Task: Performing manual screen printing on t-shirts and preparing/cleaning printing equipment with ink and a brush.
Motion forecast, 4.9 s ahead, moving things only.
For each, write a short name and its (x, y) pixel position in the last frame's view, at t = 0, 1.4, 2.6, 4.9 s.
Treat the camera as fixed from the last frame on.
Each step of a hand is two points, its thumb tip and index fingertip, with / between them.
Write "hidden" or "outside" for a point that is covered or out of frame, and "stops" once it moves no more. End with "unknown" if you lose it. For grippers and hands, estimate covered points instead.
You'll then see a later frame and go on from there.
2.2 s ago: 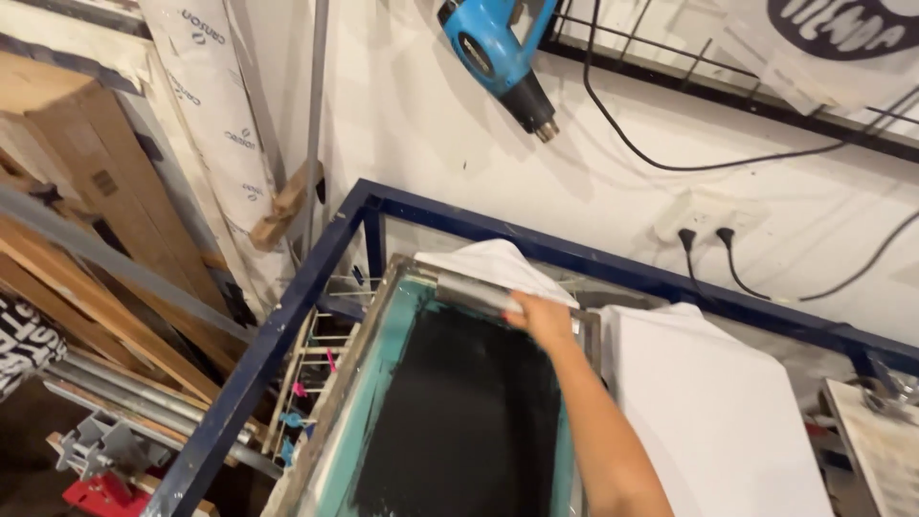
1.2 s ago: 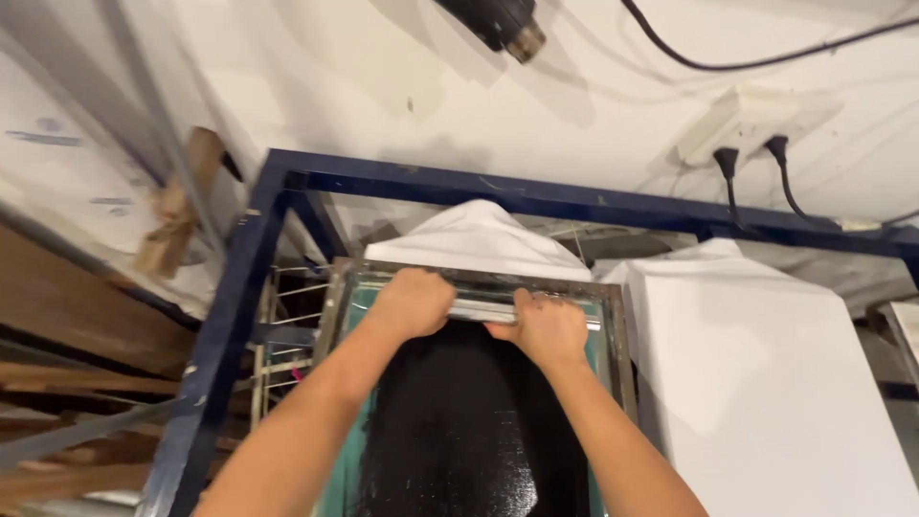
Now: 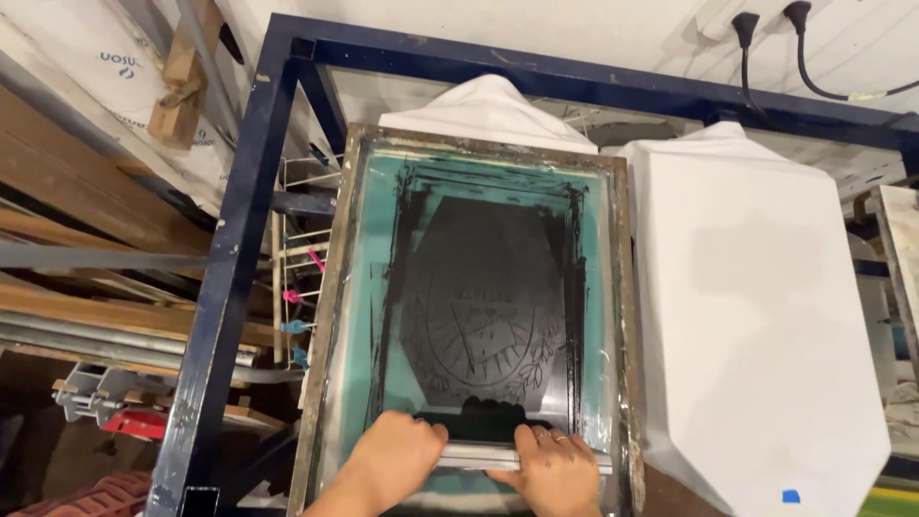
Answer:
metal-handled squeegee: (491, 455) (498, 173) (491, 409) outside
teal screen printing frame: (481, 323) (481, 323) (481, 323) (781, 377)
left hand: (420, 451)/(425, 448) (464, 188)/(449, 167) (409, 439)/(446, 373) (708, 500)/(650, 472)
right hand: (477, 464)/(529, 452) (506, 192)/(547, 174) (510, 437)/(564, 419) outside

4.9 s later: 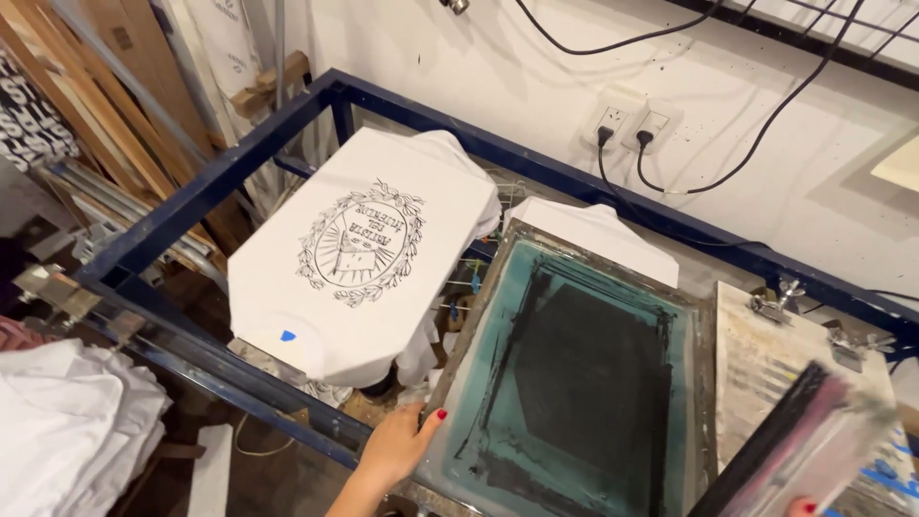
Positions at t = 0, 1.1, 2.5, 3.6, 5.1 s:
metal-handled squeegee: (797, 449) (601, 263) (710, 475) (801, 473) (740, 352)
teal screen printing frame: (577, 385) (559, 382) (566, 394) (626, 313) (561, 358)
left hand: (444, 407)/(426, 402) (427, 426)/(423, 428) (420, 398)/(425, 381) (454, 341)/(461, 337) outside/(513, 492)
right hand: (812, 471)/(810, 471) (611, 273)/(621, 260) (739, 466)/(747, 489) (830, 499)/(802, 482) (741, 392)/(733, 390)

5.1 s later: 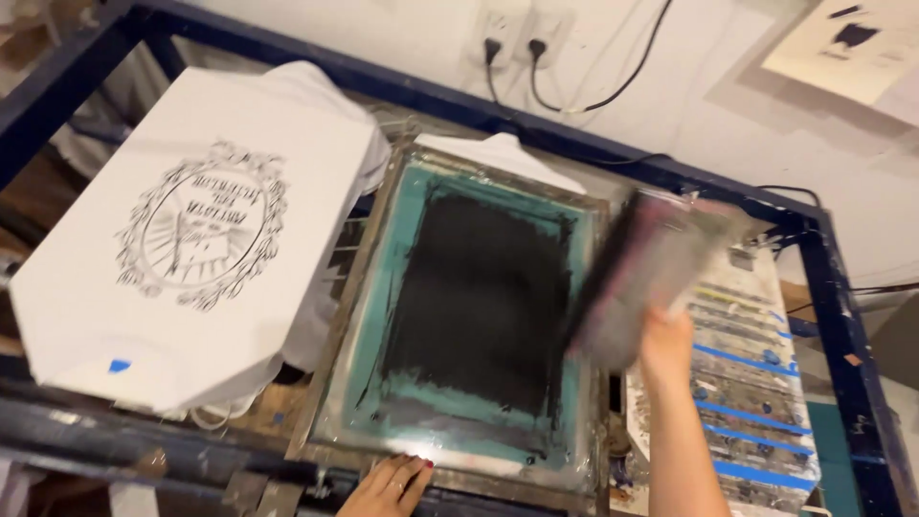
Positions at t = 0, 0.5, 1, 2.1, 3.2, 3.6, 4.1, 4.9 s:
metal-handled squeegee: (646, 280) (508, 191) (516, 178) (503, 298) (536, 279) (517, 185) (512, 261) (545, 290)
right hand: (649, 320)/(641, 320) (506, 206)/(524, 197) (507, 191)/(528, 185) (490, 308)/(523, 300) (519, 298)/(558, 283) (515, 207)/(543, 192) (498, 274)/(533, 263) (558, 315)/(574, 291)

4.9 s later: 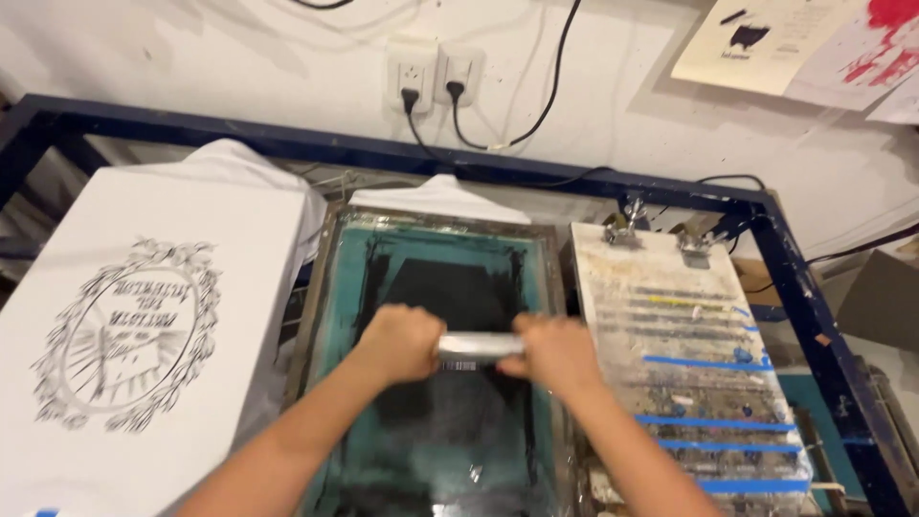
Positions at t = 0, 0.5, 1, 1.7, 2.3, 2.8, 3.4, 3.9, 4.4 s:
metal-handled squeegee: (485, 345) (487, 227) (491, 285) (478, 477) (438, 229) (434, 249) (432, 444) (442, 476) (571, 417)
left hand: (432, 355)/(423, 344) (445, 230)/(441, 220) (448, 287)/(442, 278) (407, 466)/(408, 470) (393, 231)/(391, 222) (390, 256)/(384, 251) (375, 471)/(369, 463) (390, 509)/(379, 485) (288, 456)/(261, 458)
right hand: (503, 370)/(517, 340) (502, 241)/(520, 223) (499, 307)/(533, 291) (486, 500)/(534, 483) (453, 243)/(479, 224) (448, 267)/(475, 246) (458, 456)/(483, 427) (466, 500)/(495, 463) (585, 439)/(603, 442)

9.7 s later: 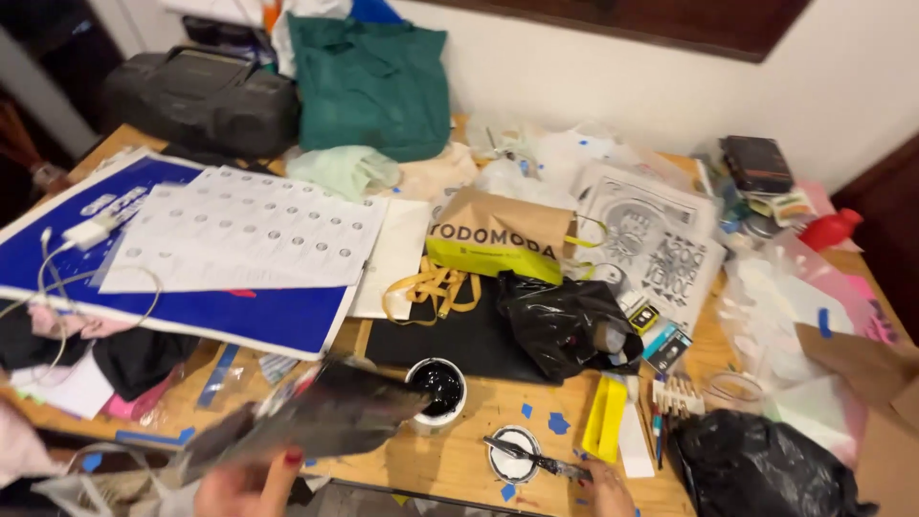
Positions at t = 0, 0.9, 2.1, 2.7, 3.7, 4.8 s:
metal-handled squeegee: (316, 416) (433, 302) (429, 303) (422, 311) stops
ink-covered palette knife: (538, 460) (615, 266) (592, 313) (535, 357) (497, 402) (577, 318)
left hand: (301, 437)/(285, 449) (395, 270)/(406, 250) (397, 277)/(401, 252) (392, 285)/(395, 261) (391, 287)/(395, 266) (397, 277)/(403, 258)
right hand: (580, 484)/(579, 461) (678, 316)/(678, 297) (659, 335)/(657, 325) (602, 368)/(592, 361) (566, 423)/(544, 412) (621, 346)/(624, 334)

